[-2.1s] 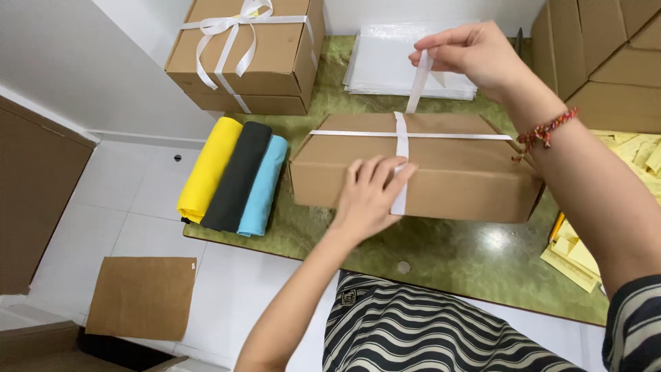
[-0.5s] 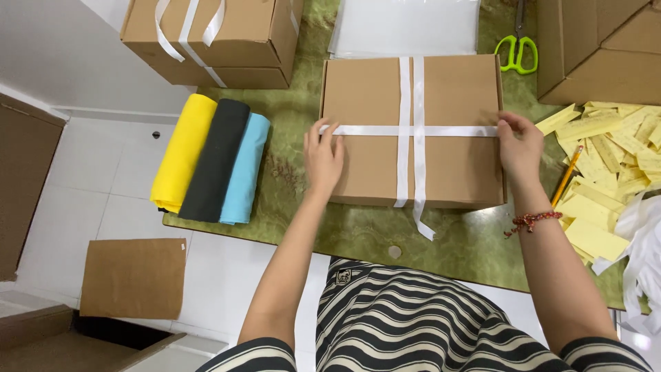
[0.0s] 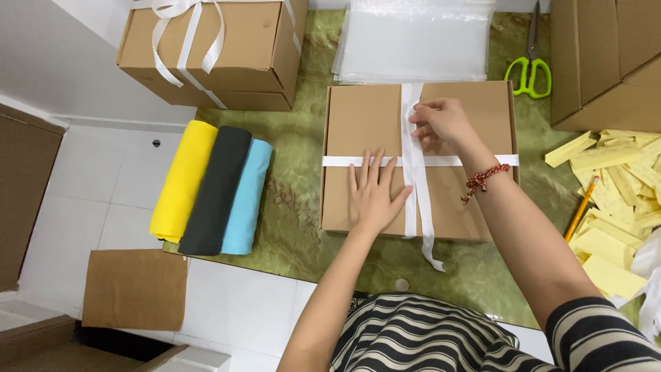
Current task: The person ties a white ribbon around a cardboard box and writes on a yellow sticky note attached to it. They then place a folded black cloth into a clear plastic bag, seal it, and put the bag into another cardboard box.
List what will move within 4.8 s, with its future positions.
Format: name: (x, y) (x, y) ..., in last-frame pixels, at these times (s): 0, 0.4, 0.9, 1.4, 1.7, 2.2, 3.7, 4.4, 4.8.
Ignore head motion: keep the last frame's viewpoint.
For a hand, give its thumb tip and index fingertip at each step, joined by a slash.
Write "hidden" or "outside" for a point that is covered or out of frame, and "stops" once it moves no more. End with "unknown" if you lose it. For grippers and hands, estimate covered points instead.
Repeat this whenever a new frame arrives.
white ribbon: (414, 160) (417, 161) (414, 162) (417, 162) (418, 162) (417, 163) (426, 180) stops
left hand: (412, 187)/(395, 160) (410, 186)/(401, 160) (409, 186)/(399, 160) (409, 186)/(400, 161) (408, 185)/(400, 160) (406, 186)/(410, 167) (427, 214)/(410, 192) (426, 213)/(412, 192) (426, 211)/(415, 193)
right hand: (415, 109)/(417, 109) (413, 99)/(418, 94) (390, 89)/(394, 88) (408, 50)/(410, 28) (437, 94)/(424, 83) (421, 93)/(416, 84) (442, 117)/(436, 108) (434, 261)/(421, 264) (479, 208)/(483, 212)

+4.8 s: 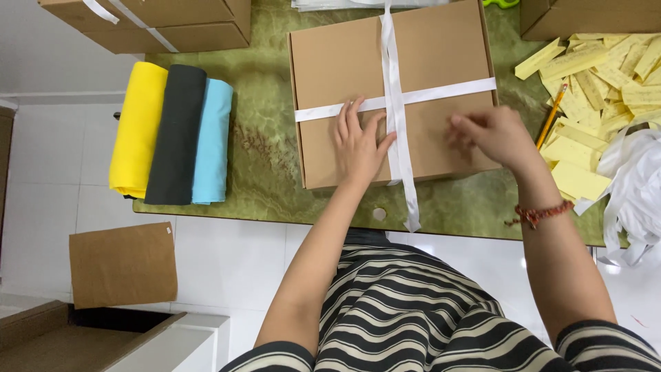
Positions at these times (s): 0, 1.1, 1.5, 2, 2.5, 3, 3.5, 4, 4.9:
white ribbon: (395, 101) (392, 102) (393, 102) (392, 106) (393, 116) (400, 113) (401, 115) (391, 107) (392, 109)
left hand: (395, 135)/(382, 118) (391, 128)/(389, 131) (394, 126)/(390, 131) (394, 130)/(388, 137) (391, 135)/(388, 135) (394, 117)/(389, 117) (418, 47)/(414, 45) (375, 84)/(373, 78) (390, 118)/(390, 115)
right hand: (445, 120)/(450, 127) (381, 21)/(371, 16) (392, 14)/(384, 15) (393, 12)/(389, 20) (393, 33)/(390, 31) (414, 114)/(404, 118) (421, 154)/(419, 154) (426, 41)/(427, 42) (428, 38)/(425, 37)

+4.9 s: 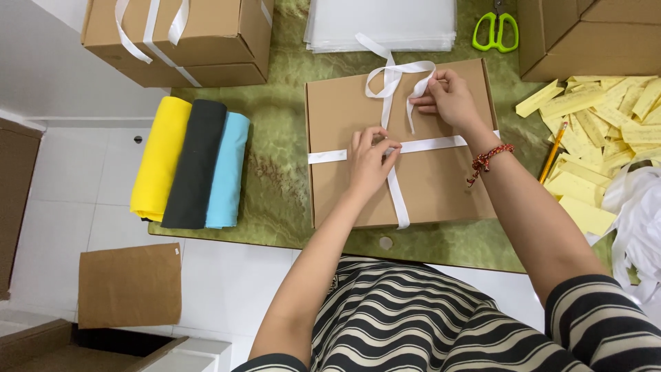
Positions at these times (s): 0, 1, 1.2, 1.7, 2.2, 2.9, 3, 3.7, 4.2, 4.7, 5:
white ribbon: (398, 143) (399, 144) (399, 144) (401, 144) (401, 145) (405, 146) (406, 145) (395, 154) (401, 155) (408, 151) (396, 154)
left hand: (395, 152)/(395, 149) (410, 121)/(402, 100) (399, 127)/(398, 99) (403, 128)/(402, 124) (396, 145)/(398, 144) (412, 161)/(410, 160) (414, 160)/(412, 159) (400, 206)/(398, 181) (400, 201)/(385, 168) (403, 172)/(383, 156) (389, 179)/(378, 174)
right hand: (431, 79)/(429, 78) (412, 91)/(416, 90) (414, 91)/(417, 93) (410, 105)/(414, 103) (416, 98)/(419, 96) (417, 129)/(421, 110) (426, 150)/(421, 123) (436, 192)/(429, 198) (426, 251)/(420, 251) (417, 165)/(413, 162) (389, 139)/(392, 130)

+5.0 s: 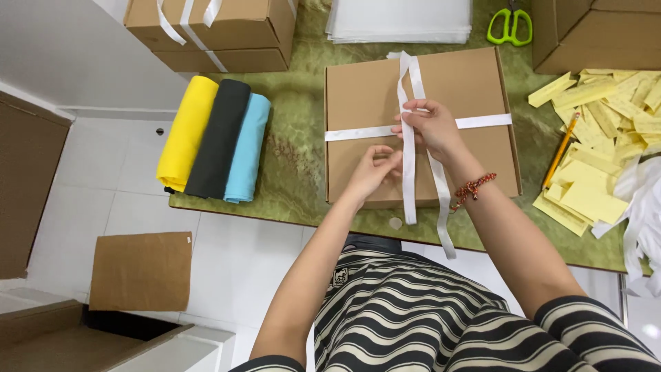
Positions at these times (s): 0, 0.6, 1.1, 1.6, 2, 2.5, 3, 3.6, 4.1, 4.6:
white ribbon: (409, 129) (418, 140) (416, 142) (422, 131) (420, 128) (421, 128) (412, 130) (418, 123) (421, 127) (424, 123)
left hand: (402, 152)/(391, 150) (410, 120)/(419, 123) (424, 157)/(426, 164) (397, 120)/(398, 120) (408, 142)/(409, 123) (406, 136)/(412, 121) (405, 103)/(403, 101) (414, 67)/(407, 80) (420, 90)/(408, 94) (431, 146)/(425, 144)
right hand: (403, 114)/(406, 107) (427, 178)/(420, 175) (410, 130)/(403, 128) (412, 159)/(407, 157) (414, 155)/(409, 153) (413, 152)/(408, 150) (406, 131)/(415, 108) (421, 58)/(425, 44) (416, 49)/(409, 61) (421, 44)/(413, 57)

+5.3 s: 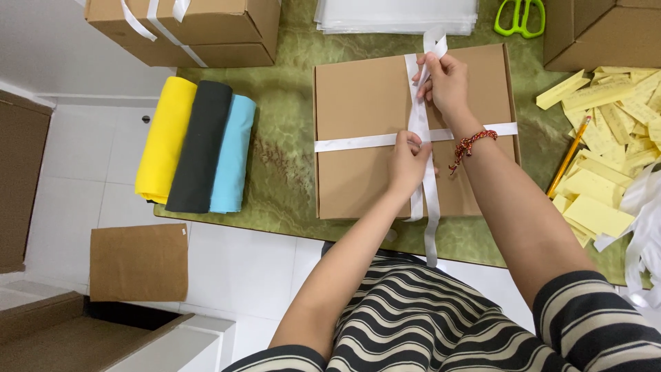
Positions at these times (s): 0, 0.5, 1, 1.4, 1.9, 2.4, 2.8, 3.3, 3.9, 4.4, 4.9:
flat brown cardboard box: (415, 134) (415, 134) (415, 134) (415, 134) (415, 134) (415, 134) (415, 134) (415, 134) (410, 179) (411, 199) (414, 196)
white ribbon: (420, 134) (417, 137) (405, 135) (421, 158) (418, 161) (418, 162) (417, 162) (419, 161) (408, 177) (408, 193) (410, 199)
left hand: (428, 144)/(419, 144) (417, 151)/(411, 151) (392, 144)/(407, 126) (399, 165)/(418, 159) (397, 166)/(422, 162) (394, 168)/(421, 164) (396, 167)/(420, 162) (397, 168)/(421, 162) (397, 189)/(391, 183) (385, 183)/(383, 188) (417, 162)/(414, 174)
right hand: (429, 54)/(418, 64) (430, 48)/(421, 63) (496, 74)/(482, 85) (527, 142)/(518, 148) (465, 166)/(474, 162) (443, 176)/(455, 175) (443, 179)/(455, 176) (457, 151)/(453, 178) (461, 183)/(457, 195) (453, 197)/(447, 213) (435, 181)/(432, 203)

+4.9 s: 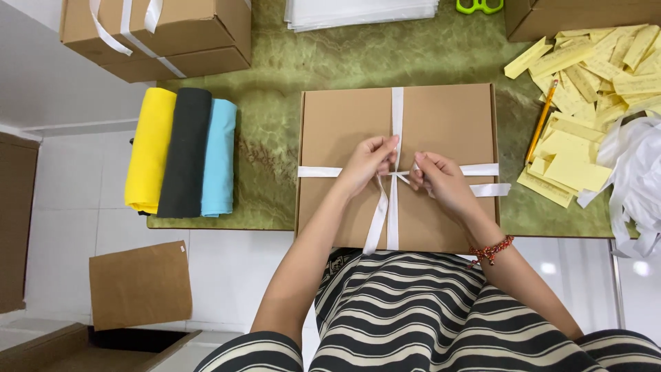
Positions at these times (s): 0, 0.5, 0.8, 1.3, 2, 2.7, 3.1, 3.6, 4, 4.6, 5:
left hand: (398, 137)/(397, 150) (401, 165)/(407, 161) (398, 173)/(407, 162) (404, 169)/(410, 159) (405, 177)/(406, 168) (404, 164)/(411, 166) (402, 160)/(403, 150) (354, 167)/(352, 153) (376, 178)/(378, 173) (379, 151)/(386, 136) (368, 148)/(381, 120)
right hand: (416, 153)/(417, 174) (408, 167)/(397, 166) (403, 170)/(387, 164) (401, 173)/(390, 164) (419, 163)/(426, 146) (411, 163)/(407, 160) (419, 162)/(419, 161) (445, 160)/(446, 162) (435, 141)/(434, 142) (406, 197)/(415, 191) (430, 179)/(431, 174)

